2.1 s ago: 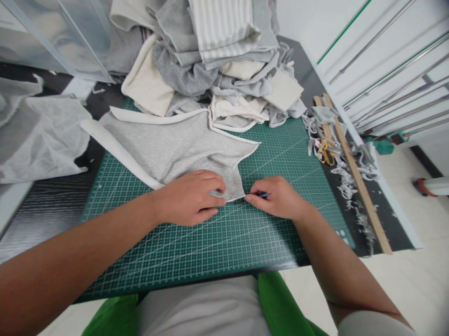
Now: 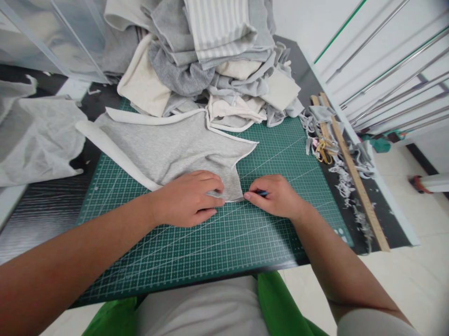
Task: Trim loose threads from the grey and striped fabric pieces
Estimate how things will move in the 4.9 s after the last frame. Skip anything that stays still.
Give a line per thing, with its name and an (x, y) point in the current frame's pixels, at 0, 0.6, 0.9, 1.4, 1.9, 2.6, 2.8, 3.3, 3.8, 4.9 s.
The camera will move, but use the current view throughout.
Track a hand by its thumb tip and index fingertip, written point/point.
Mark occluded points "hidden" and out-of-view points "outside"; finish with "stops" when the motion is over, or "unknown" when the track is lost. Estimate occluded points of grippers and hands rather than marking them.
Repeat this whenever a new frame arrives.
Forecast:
right hand: (246, 195)/(252, 198) (244, 195)/(250, 198) (245, 189)/(254, 197) (242, 192)/(257, 200) (239, 193)/(253, 201) stops

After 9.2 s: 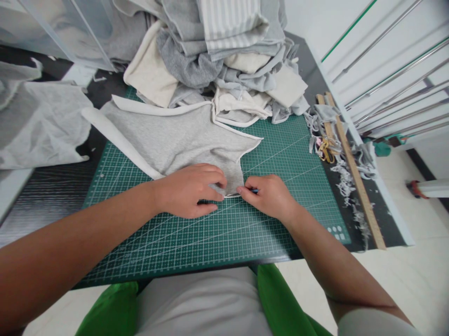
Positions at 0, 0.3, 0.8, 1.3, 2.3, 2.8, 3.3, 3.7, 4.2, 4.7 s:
left hand: (217, 208)/(223, 203) (215, 209)/(223, 203) (215, 210)/(223, 204) (214, 212)/(223, 204) (208, 205)/(222, 198) (209, 209)/(215, 207) (211, 209)/(210, 210) (212, 210)/(211, 210) (212, 212)/(217, 208) (212, 213)/(217, 209)

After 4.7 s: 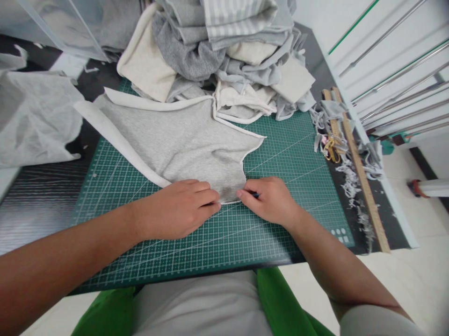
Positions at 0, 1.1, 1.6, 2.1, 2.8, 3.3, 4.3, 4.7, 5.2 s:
left hand: (212, 215)/(217, 211) (212, 215)/(218, 210) (213, 216)/(218, 211) (213, 215)/(214, 211) (208, 223)/(215, 213) stops

